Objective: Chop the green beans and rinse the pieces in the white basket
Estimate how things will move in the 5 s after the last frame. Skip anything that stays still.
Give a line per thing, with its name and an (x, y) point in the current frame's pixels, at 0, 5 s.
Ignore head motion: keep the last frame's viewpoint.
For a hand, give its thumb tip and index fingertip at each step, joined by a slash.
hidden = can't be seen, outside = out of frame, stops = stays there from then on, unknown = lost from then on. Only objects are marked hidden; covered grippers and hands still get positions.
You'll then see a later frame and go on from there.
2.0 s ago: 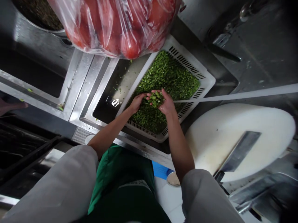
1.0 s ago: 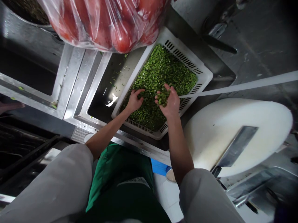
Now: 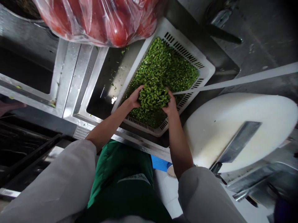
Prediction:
left hand: (146, 83)/(150, 87) (144, 86)/(141, 85)
right hand: (167, 88)/(160, 89) (168, 102)/(164, 101)

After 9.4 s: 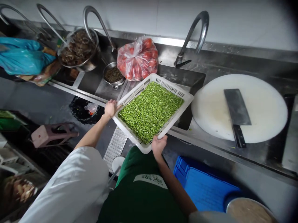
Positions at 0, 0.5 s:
white plastic basket: (151, 111) (135, 107)
chopped green beans: (150, 111) (134, 109)
left hand: (122, 105)/(117, 103) (104, 111)/(93, 105)
right hand: (156, 136)/(159, 137) (127, 136)/(132, 139)

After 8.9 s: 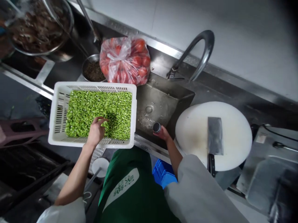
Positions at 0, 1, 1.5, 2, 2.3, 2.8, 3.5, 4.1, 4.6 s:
white plastic basket: (94, 115) (94, 115) (94, 115) (94, 115) (94, 115) (99, 117) (100, 116) stops
metal sink drain strainer: (157, 128) (189, 97) (204, 96) stops
left hand: (102, 129)/(109, 121) (108, 119)/(113, 110) (107, 131)/(105, 122) (107, 129)/(107, 127) (111, 121)/(112, 119) (130, 124)/(128, 111) (104, 115)/(104, 106) (126, 121)/(126, 122) (120, 121)/(122, 120)
right hand: (159, 125)/(157, 127) (188, 97)/(192, 94) (203, 95)/(211, 91) (188, 95)/(188, 93) (154, 121)/(153, 121) (131, 128)/(133, 130) (129, 129)/(135, 132) (130, 129)/(133, 130) (130, 129)/(132, 130)

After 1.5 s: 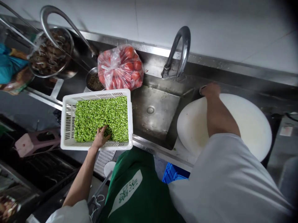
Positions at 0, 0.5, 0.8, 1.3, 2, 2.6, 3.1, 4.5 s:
left hand: (109, 134)/(107, 126) (109, 132)/(109, 131) (111, 125)/(113, 123) (129, 126)/(127, 114) (105, 120)/(105, 112) (125, 124)/(126, 124) (120, 125)/(121, 123) (116, 132)/(116, 127)
right hand: (203, 90)/(212, 84) (186, 92)/(186, 89) (154, 121)/(152, 121) (128, 130)/(132, 131) (127, 131)/(133, 133) (127, 131)/(132, 132) (127, 131)/(131, 132) (149, 127)/(148, 127)

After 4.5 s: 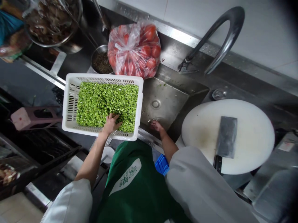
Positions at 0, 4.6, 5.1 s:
left hand: (120, 121)/(120, 116) (121, 115)/(122, 117) (122, 109)/(124, 109)
right hand: (152, 121)/(151, 120) (153, 128)/(153, 128) unknown

